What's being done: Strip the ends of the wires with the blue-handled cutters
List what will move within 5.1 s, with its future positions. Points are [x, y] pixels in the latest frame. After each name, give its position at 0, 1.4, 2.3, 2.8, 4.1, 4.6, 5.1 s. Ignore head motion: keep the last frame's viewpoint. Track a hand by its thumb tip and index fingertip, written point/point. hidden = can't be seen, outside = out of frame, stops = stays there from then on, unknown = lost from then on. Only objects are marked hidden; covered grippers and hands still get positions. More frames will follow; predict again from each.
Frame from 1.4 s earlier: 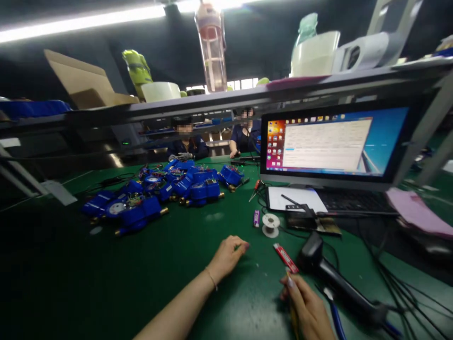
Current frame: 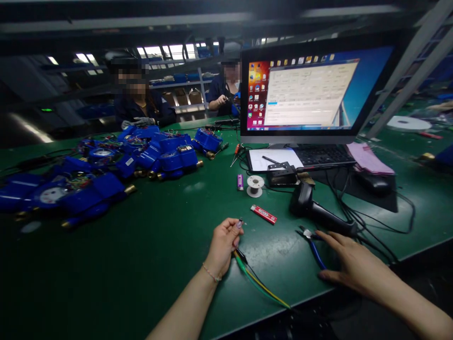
blue-handled cutters: [314, 248] [271, 244] [270, 246] [282, 237] [271, 246] [280, 237] [268, 245]
bundle of colored wires: [248, 268] [250, 270] [249, 271] [248, 269] [248, 270] [249, 271] [253, 277]
left hand: [243, 222]/[241, 226] [250, 234]/[254, 235] [250, 234]/[254, 235] [247, 230]/[248, 232] [248, 235]/[251, 235] [249, 230]/[249, 235] [245, 226]/[249, 238]
right hand: [324, 267]/[316, 230] [283, 259]/[265, 240] [279, 260]/[263, 242] [289, 252]/[276, 232] [282, 258]/[265, 240] [286, 250]/[274, 231] [276, 256]/[262, 237]

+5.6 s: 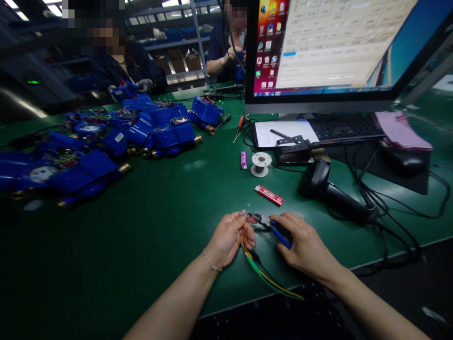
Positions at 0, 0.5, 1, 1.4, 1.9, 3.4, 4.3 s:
left hand: [250, 210]/[253, 222] [256, 215]/[253, 218] [253, 213]/[250, 219] [254, 213]/[250, 220] [257, 216]/[252, 220] stops

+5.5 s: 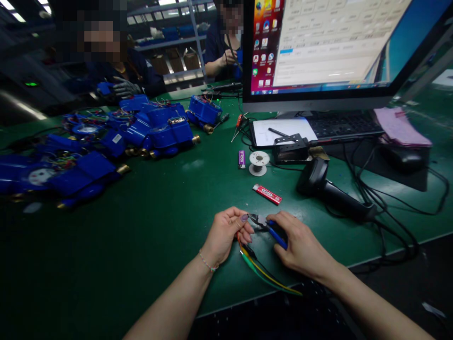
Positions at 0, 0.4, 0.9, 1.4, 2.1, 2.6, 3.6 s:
blue-handled cutters: [270, 230] [271, 230] [288, 215] [273, 233] stops
bundle of colored wires: [252, 261] [253, 261] [251, 257] [257, 255] [261, 257] [261, 256] [259, 253]
left hand: [251, 214]/[248, 219] [252, 216]/[248, 219] [247, 210]/[244, 214] [248, 219]/[244, 214] [255, 223]/[248, 219] [255, 225]/[248, 221] [250, 222]/[248, 221]
right hand: [280, 242]/[266, 225] [281, 240]/[267, 226] [284, 229]/[279, 212] [279, 244]/[267, 225] [278, 243]/[264, 223] [279, 242]/[265, 225] [282, 240]/[268, 224]

